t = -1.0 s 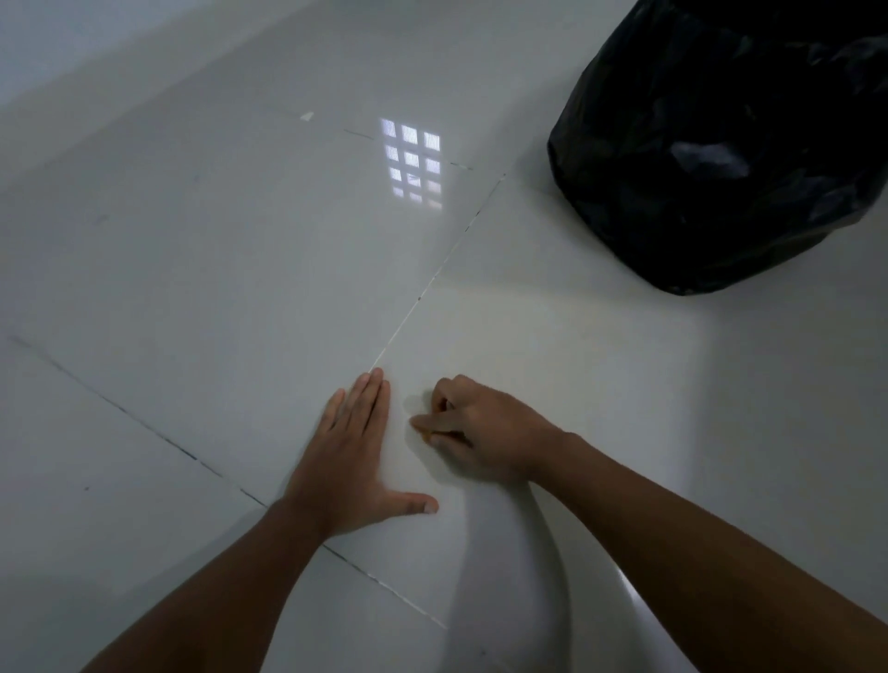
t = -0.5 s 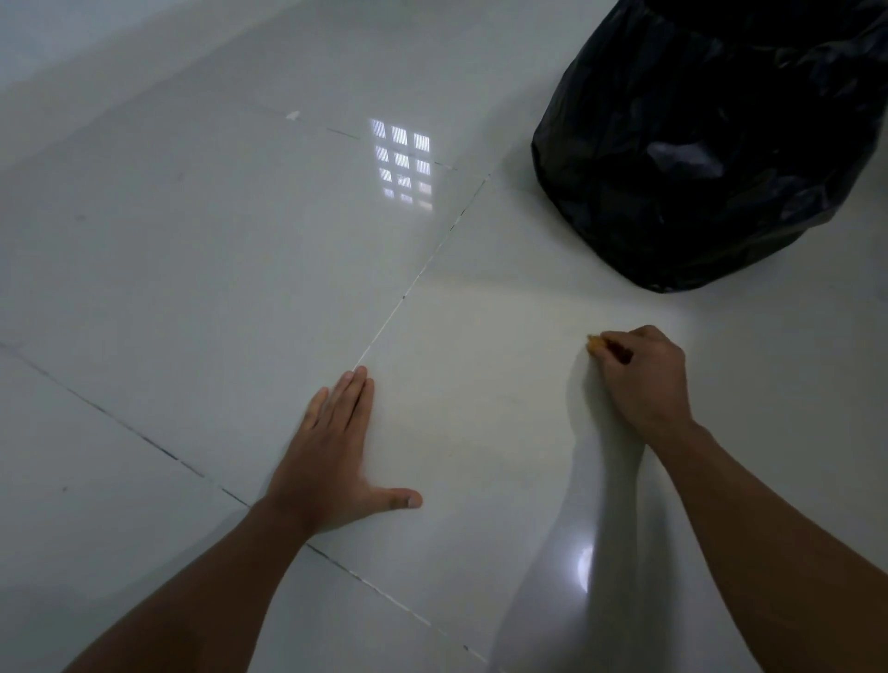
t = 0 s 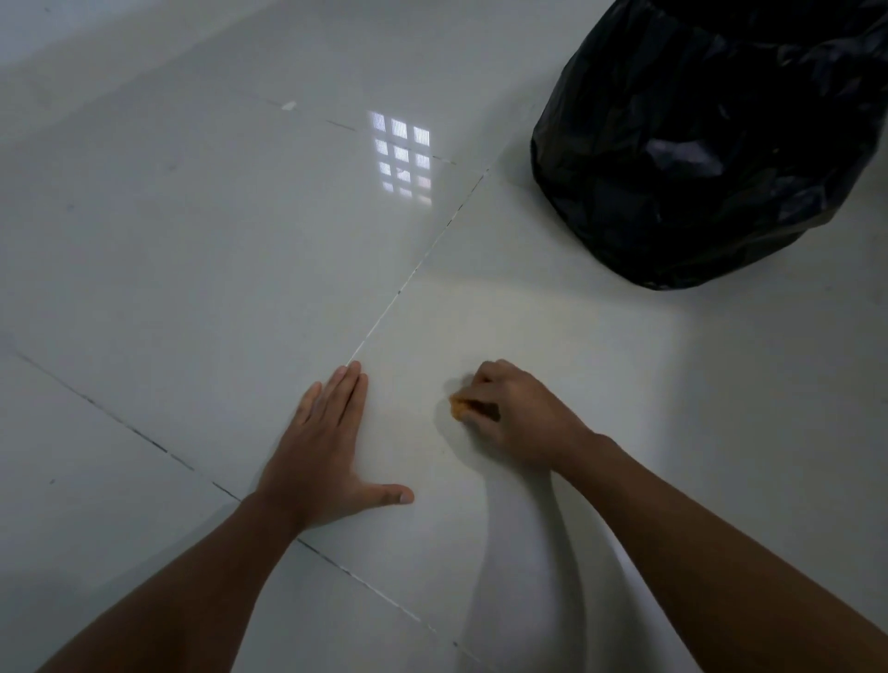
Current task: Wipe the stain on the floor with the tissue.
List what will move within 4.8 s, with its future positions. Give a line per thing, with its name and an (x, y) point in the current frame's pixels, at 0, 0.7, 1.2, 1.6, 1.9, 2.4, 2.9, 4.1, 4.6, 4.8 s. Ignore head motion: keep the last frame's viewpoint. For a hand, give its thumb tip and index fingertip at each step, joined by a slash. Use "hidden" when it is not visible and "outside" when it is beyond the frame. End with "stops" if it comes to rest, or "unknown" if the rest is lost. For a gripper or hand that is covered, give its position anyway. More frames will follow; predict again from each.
small yellow-stained tissue wad: (459, 408) (559, 407) (411, 464) (523, 426) (435, 413) (551, 417) (421, 474) (494, 439) (563, 524) (556, 520)
left hand: (413, 492)/(361, 375) (412, 492)/(360, 373) (411, 493)/(360, 375) (411, 496)/(360, 373) (409, 509)/(361, 376) (409, 509)/(362, 377) (409, 508)/(362, 379) (408, 510)/(360, 374) stops
right hand: (462, 408)/(455, 402) (562, 410)/(558, 401) (411, 461)/(404, 453) (525, 427)/(516, 417) (436, 414)/(427, 400) (554, 421)/(547, 415) (427, 473)/(424, 473) (502, 447)/(496, 442) (568, 528)/(559, 513) (567, 532)/(558, 521)

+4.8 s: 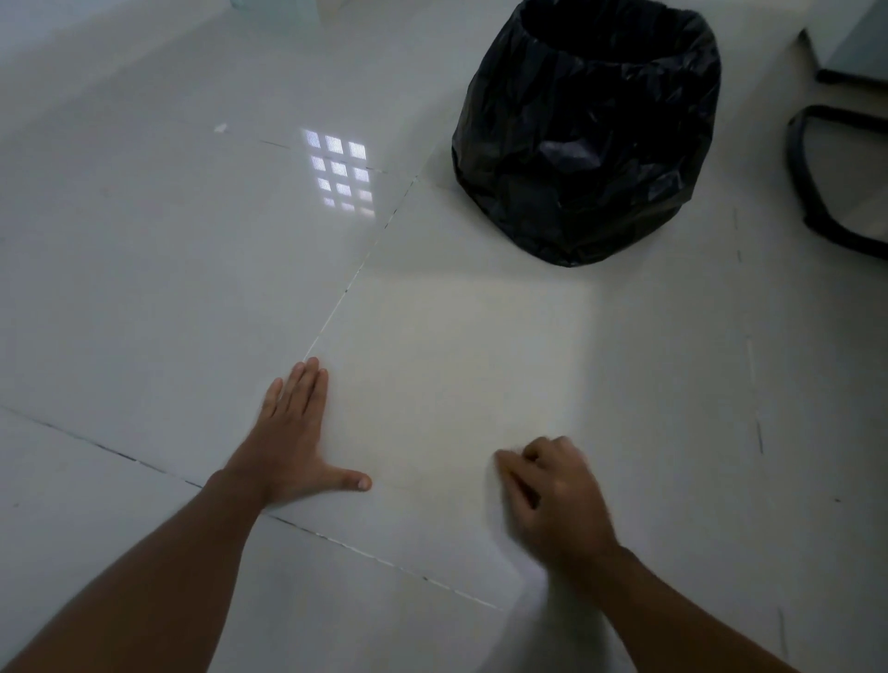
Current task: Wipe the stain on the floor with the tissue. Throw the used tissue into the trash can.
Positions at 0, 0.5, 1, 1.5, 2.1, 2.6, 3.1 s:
small yellow-stained tissue wad: (499, 462) (391, 462) hidden hidden hidden (558, 343) hidden
left hand: (373, 479)/(318, 364) (367, 488)/(316, 363) (370, 478)/(318, 364) (370, 478)/(317, 364) (370, 471)/(318, 368) (433, 408)/(391, 352) (584, 202)/(558, 185)
right hand: (509, 471)/(502, 463) (400, 461)/(396, 462) (530, 473)/(505, 438) (474, 454)/(464, 442) (423, 435)/(419, 432) (561, 344)/(554, 335) (665, 195)/(658, 206)

